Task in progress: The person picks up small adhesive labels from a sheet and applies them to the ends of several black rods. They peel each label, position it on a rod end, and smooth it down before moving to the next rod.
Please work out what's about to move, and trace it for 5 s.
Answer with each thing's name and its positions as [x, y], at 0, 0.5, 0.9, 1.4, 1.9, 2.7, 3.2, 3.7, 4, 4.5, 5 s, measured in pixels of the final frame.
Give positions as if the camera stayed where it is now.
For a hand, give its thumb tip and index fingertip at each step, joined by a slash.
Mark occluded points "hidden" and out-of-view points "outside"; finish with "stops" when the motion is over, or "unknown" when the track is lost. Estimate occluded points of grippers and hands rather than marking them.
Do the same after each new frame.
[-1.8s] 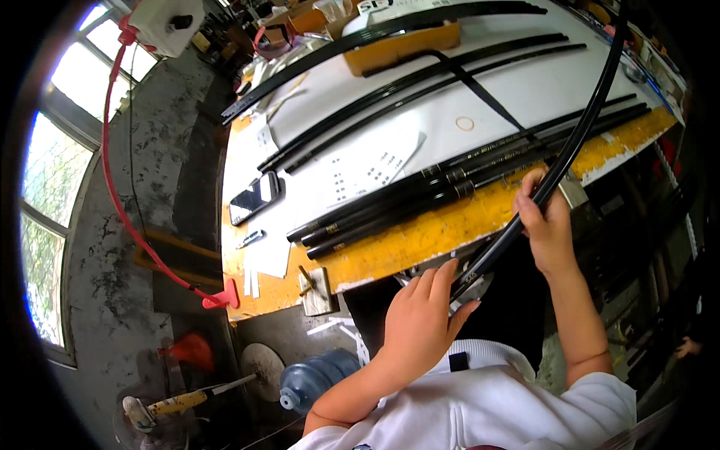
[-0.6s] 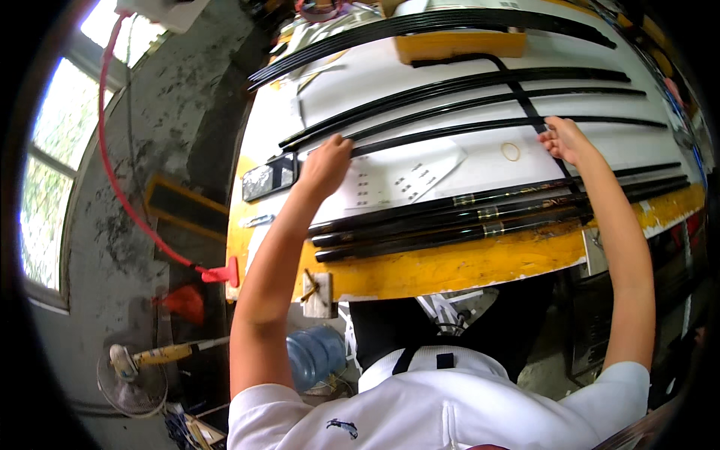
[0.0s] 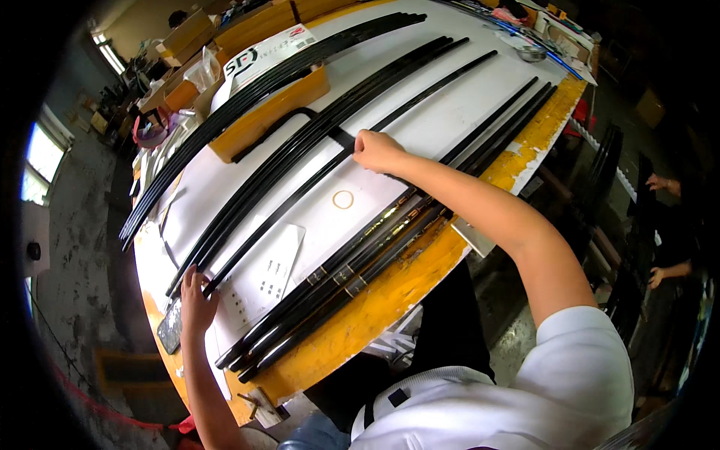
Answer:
black rod: [343, 154] [330, 170] [340, 166] [336, 154] [326, 144] [303, 155] stops
black rod with gold bands and lettering: [391, 208] [391, 208] [391, 208] [391, 208] [391, 208] [370, 224] [352, 225] [369, 298] [356, 311] [342, 316] [342, 316]
black rod with gold bands and lettering: [403, 220] [403, 220] [403, 220] [403, 220] [403, 220] [403, 220] [403, 220] [403, 220] [403, 220] [345, 237] [343, 256]
left hand: [213, 292]/[206, 281] [211, 296]/[204, 287] [209, 292]/[202, 283] [220, 272]/[210, 258] [208, 267]/[199, 251] [255, 327]/[249, 317] [267, 320]/[257, 301] [293, 379]/[277, 357] [291, 380]/[273, 357] [264, 332]/[247, 311] [294, 311]/[285, 283]
right hand: [360, 154]/[364, 150] [409, 141]/[404, 127] [440, 144]/[436, 133] [439, 148]/[436, 139] [440, 146]/[437, 137] [438, 179]/[425, 172] [423, 177]/[403, 172] [454, 229]/[434, 225] [434, 250]/[411, 243] [340, 253]/[336, 234] [293, 249]/[281, 241]

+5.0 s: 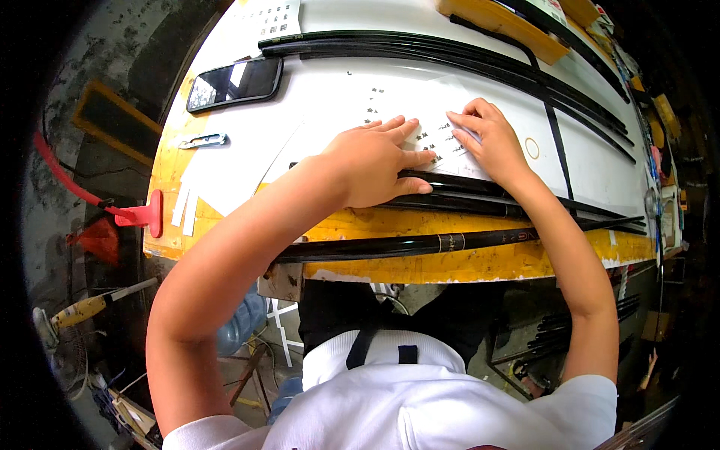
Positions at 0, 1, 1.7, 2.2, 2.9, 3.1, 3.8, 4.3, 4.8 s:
black rod with gold bands and lettering: [495, 238] [495, 238] [495, 238] [506, 237] [555, 289] [561, 295] [566, 314] [564, 318] [563, 321]
small clear label with gold characters: hidden [450, 127] [472, 132] [516, 222] [547, 346] [538, 363] [539, 375] [534, 371] [538, 367]
right hand: [458, 133]/[451, 115] [453, 127]/[455, 118] [479, 127]/[486, 125] [571, 270]/[574, 266] [553, 351]/[558, 346] [545, 366]/[553, 361] [546, 381]/[560, 379] [546, 377]/[556, 373] [547, 376]/[557, 372]

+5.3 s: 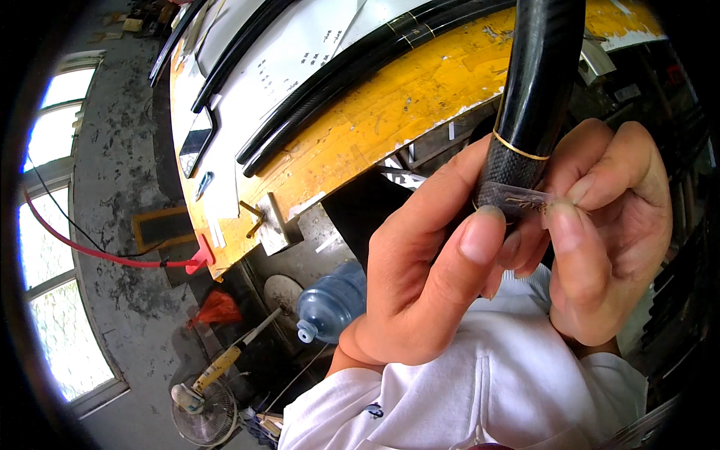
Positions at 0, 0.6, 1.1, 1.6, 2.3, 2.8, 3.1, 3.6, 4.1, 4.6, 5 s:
black rod with gold bands and lettering: [537, 90] [534, 91] [533, 94] [535, 96] [476, 95] [476, 99] [507, 91] [528, 75] [537, 70] [536, 73] [534, 78]
small clear label with gold characters: [522, 199] [521, 198] [517, 199] [527, 201] [534, 219] [536, 214] [516, 220] [508, 197] [507, 186] stops
left hand: [489, 226]/[512, 125] [491, 229]/[508, 125] [493, 218]/[512, 127] [491, 209]/[521, 149] [526, 228]/[477, 131] [520, 231]/[473, 137] [490, 270]/[489, 146] [479, 218]/[502, 135] [484, 206]/[501, 136] [479, 205]/[488, 143] [479, 208]/[485, 146]
right hand: [564, 209]/[589, 189] [558, 210]/[583, 192] [556, 209]/[578, 189] [564, 220]/[584, 195] [565, 218]/[581, 203] [566, 216]/[581, 205] [559, 225]/[590, 208] [541, 201]/[574, 186] [537, 194]/[568, 177] unknown

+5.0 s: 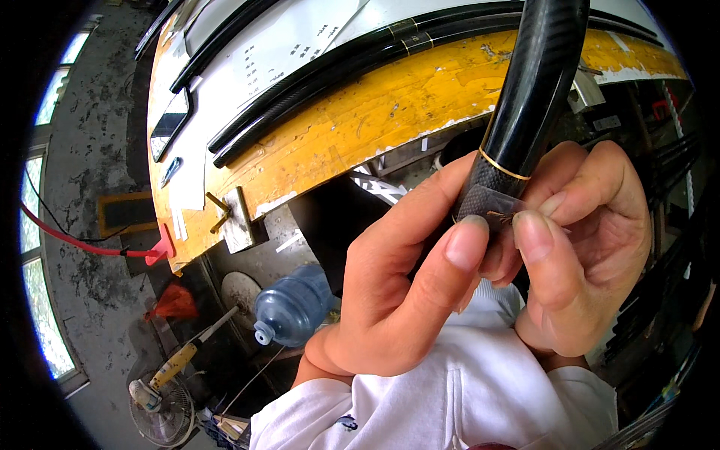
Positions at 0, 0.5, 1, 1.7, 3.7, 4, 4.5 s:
black rod with gold bands and lettering: [532, 101] [528, 100] [517, 104] [514, 125] [498, 151] [522, 156] [537, 157]
small clear label with gold characters: [499, 208] [499, 204] [497, 207] [490, 214] [467, 231] [479, 232] [497, 218]
left hand: [481, 225]/[476, 162] [475, 213]/[488, 156] [457, 211]/[508, 167] [419, 201]/[497, 169] [428, 227]/[473, 175] [471, 271]/[491, 193] [498, 268]/[453, 200]
right hand: [530, 218]/[555, 206] [529, 217]/[555, 204] [537, 220]/[552, 189] [550, 226]/[536, 221] [533, 250]/[505, 179] [518, 237]/[469, 202] [486, 210]/[473, 146]

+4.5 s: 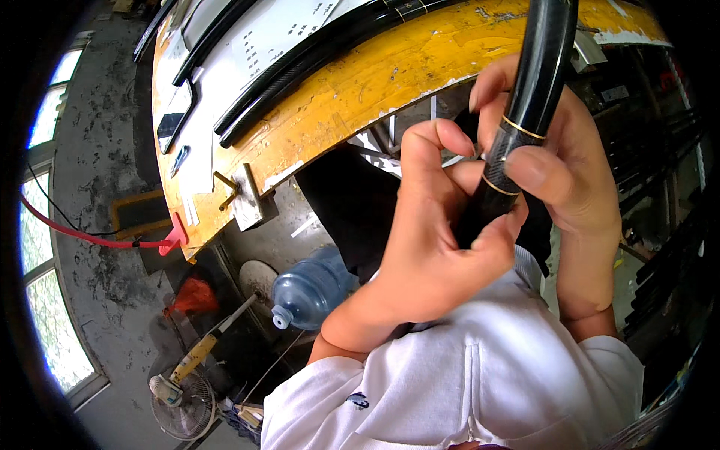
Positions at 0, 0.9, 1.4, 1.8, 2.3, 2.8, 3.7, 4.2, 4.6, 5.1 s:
black rod with gold bands and lettering: [536, 96] [532, 74] [539, 66] [573, 69] [589, 80] [607, 84] hidden outside [468, 2] [449, 44]
small clear label with gold characters: [503, 161] [504, 152] [512, 137] [506, 177] [513, 199] [539, 162] hidden hidden hidden hidden
left hand: [510, 217]/[456, 148] [504, 224]/[495, 144] [500, 207]/[479, 153] [492, 203]/[487, 158] [490, 216]/[511, 194] [504, 210]/[483, 189] [445, 174]/[447, 154] [452, 90]/[441, 59] [380, 17]/outside [338, 96]/[324, 65]
right hand: [488, 147]/[469, 91] [497, 127]/[461, 16] [480, 153]/[465, 43] unknown

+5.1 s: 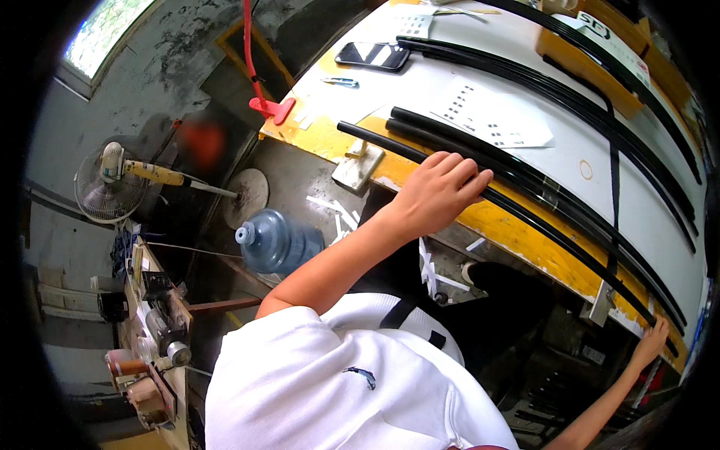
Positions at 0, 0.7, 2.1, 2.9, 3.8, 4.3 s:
black rod with gold bands and lettering: [540, 227] [537, 243] [516, 251] stops
left hand: [474, 194]/[489, 175] [479, 220]/[493, 202] [424, 196]/[433, 175] [477, 155]/[494, 142] [474, 163]/[493, 145] [466, 159]/[486, 141]
right hand: [653, 328]/[661, 317] [661, 321]/[670, 307] [502, 144]/[488, 130] [508, 140]/[510, 134] [504, 136]/[511, 131] [495, 127]/[501, 127]

